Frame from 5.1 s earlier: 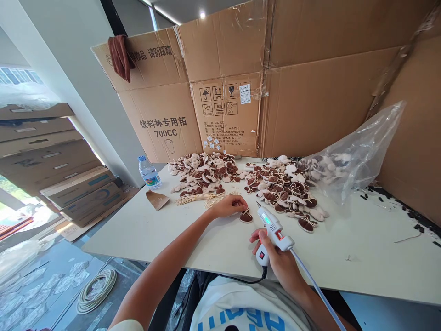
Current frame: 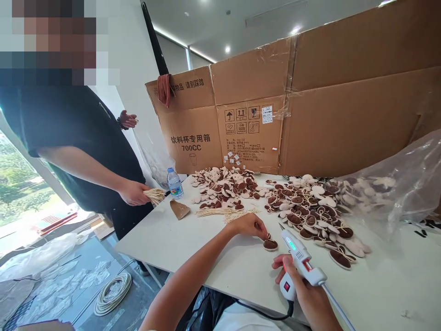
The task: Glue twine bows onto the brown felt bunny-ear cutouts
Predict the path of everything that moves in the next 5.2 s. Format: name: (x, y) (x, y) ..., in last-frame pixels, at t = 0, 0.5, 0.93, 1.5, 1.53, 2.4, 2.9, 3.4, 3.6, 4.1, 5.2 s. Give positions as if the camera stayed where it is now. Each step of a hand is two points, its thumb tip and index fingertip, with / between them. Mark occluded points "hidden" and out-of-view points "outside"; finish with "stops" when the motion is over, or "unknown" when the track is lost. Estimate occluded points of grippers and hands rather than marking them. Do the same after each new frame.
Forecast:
white hot glue gun: (298, 258) (300, 255) (299, 255) (299, 255) (299, 255) (299, 256) (305, 258) (306, 256) (306, 257) (305, 257) (313, 260)
brown felt bunny cutout with twine bow: (270, 244) (272, 242) (271, 243) (272, 244) (272, 244) (273, 244) (274, 244) (274, 239) (275, 239) (275, 239) (291, 210)
left hand: (267, 240)/(267, 238) (270, 238)/(268, 238) (269, 237)/(266, 236) (269, 240)/(267, 237) (269, 240)/(267, 237) (270, 240)/(267, 238) (272, 252)/(271, 236) (274, 248)/(273, 234) (275, 247)/(274, 235) (275, 247)/(273, 238) (296, 218)/(290, 203)
right hand: (284, 252)/(277, 262) (286, 254)/(279, 262) (287, 254)/(278, 263) (287, 254)/(277, 262) (286, 254)/(277, 262) (286, 254)/(277, 260) (291, 253)/(281, 260) (291, 252)/(281, 260) (291, 252)/(281, 260) (291, 254)/(281, 261) (298, 256)/(284, 258)

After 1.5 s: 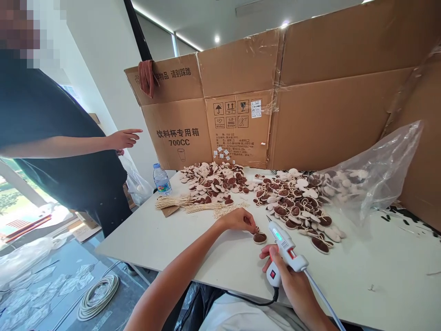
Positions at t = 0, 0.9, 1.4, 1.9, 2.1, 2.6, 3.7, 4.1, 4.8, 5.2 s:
white hot glue gun: (284, 246) (284, 246) (290, 248) (290, 247) (290, 247) (290, 247) (297, 249) (296, 249) (292, 246) (293, 246)
brown felt bunny cutout with twine bow: (260, 237) (260, 237) (261, 237) (262, 232) (263, 232) (263, 232) (278, 203) (289, 203) hidden hidden
left hand: (257, 233)/(255, 231) (258, 233)/(255, 232) (260, 244)/(259, 230) (262, 240)/(261, 228) (262, 240)/(262, 228) (262, 239)/(261, 231) (282, 211)/(277, 197) (294, 210)/(292, 198) (230, 203)/(227, 199) (240, 203)/(241, 200)
right hand: (273, 246)/(264, 254) (273, 246)/(264, 252) (277, 245)/(267, 252) (277, 244)/(268, 252) (277, 244)/(268, 252) (277, 246)/(268, 253) (283, 247)/(270, 250) stops

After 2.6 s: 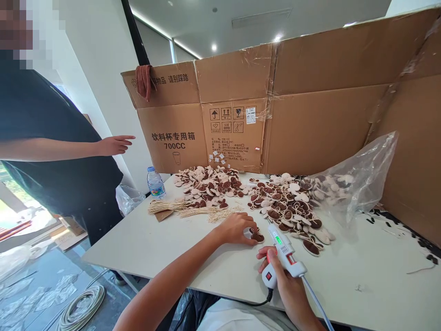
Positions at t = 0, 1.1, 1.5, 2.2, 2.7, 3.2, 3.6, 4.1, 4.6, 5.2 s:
white hot glue gun: (283, 251) (290, 253) (289, 252) (285, 249) (286, 250) (285, 249) (282, 249) (280, 249) (286, 248) (291, 245)
brown felt bunny cutout with twine bow: (257, 236) (272, 208) (282, 207) hidden hidden hidden hidden hidden hidden hidden
brown felt bunny cutout: hidden hidden hidden hidden (231, 203) (242, 222) stops
small twine bow: hidden hidden hidden hidden hidden hidden (233, 198) (242, 209) (251, 210) (267, 238)
left hand: (257, 244)/(256, 235) (276, 216)/(271, 202) (287, 214)/(285, 202) (225, 207)/(223, 203) (235, 208)/(236, 204) (236, 201)/(240, 200) (236, 201)/(237, 201) (244, 209)/(245, 210) (250, 213)/(252, 211) (266, 241)/(270, 234)
right hand: (271, 250)/(262, 257) (276, 251)/(264, 254) (277, 250)/(264, 255) (274, 249)/(263, 254) (275, 250)/(263, 255) (274, 249)/(263, 254) (272, 249)/(260, 255) (270, 248)/(260, 253) (275, 246)/(265, 250) (273, 245)/(270, 245)

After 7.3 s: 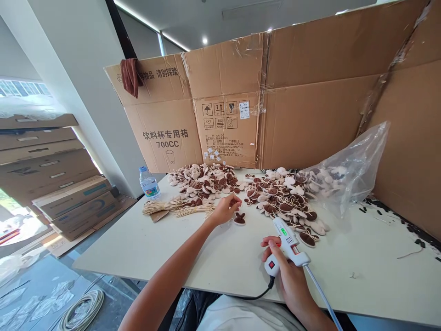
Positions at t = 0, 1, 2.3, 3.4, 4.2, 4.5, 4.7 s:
white hot glue gun: (288, 241) (284, 240) (281, 240) stops
brown felt bunny cutout: (240, 219) (240, 219) (242, 221) (243, 210) (250, 213) stops
left hand: (242, 204)/(241, 205) (241, 206)/(234, 202) (244, 220)/(244, 214) (249, 217)/(251, 212) (257, 221)/(253, 228) (254, 220)/(251, 230) (250, 217)/(249, 227)

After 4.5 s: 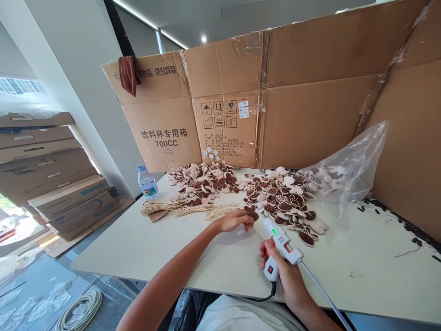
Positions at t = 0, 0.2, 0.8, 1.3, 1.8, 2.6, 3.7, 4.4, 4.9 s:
right hand: (268, 241)/(264, 249) (268, 241)/(265, 250) (265, 243)/(260, 256) (264, 243)/(263, 261) (265, 243)/(265, 262) (264, 243)/(268, 263) (264, 245)/(272, 266) stops

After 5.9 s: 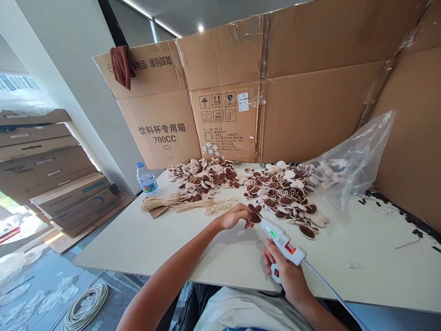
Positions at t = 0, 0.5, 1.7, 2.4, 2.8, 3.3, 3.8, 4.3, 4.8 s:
white hot glue gun: (279, 240) (279, 240) (279, 240) (287, 239) (291, 238) stops
brown felt bunny cutout: (255, 214) (255, 215) (255, 214) (255, 213) (259, 220) (262, 227) stops
left hand: (251, 218)/(249, 226) (251, 218)/(250, 226) (250, 218)/(250, 226) (251, 217)/(249, 225) (254, 224)/(253, 231) (259, 234)/(258, 241) (260, 234)/(259, 241) (247, 213)/(250, 217) (253, 215)/(251, 210)
right hand: (265, 239)/(274, 263) (265, 239)/(274, 263) (265, 240)/(266, 259) (273, 236)/(267, 249) (275, 234)/(269, 239) stops

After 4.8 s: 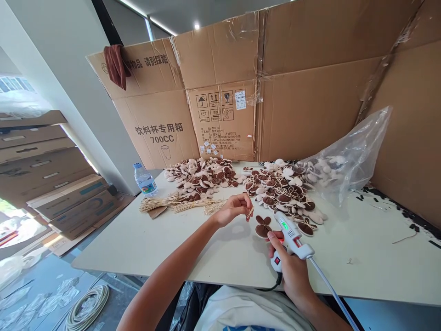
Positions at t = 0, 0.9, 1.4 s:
small twine bow: (250, 212) (258, 215) (263, 222)
left hand: (251, 213)/(249, 209) (256, 217)/(254, 213) (260, 227)/(259, 221)

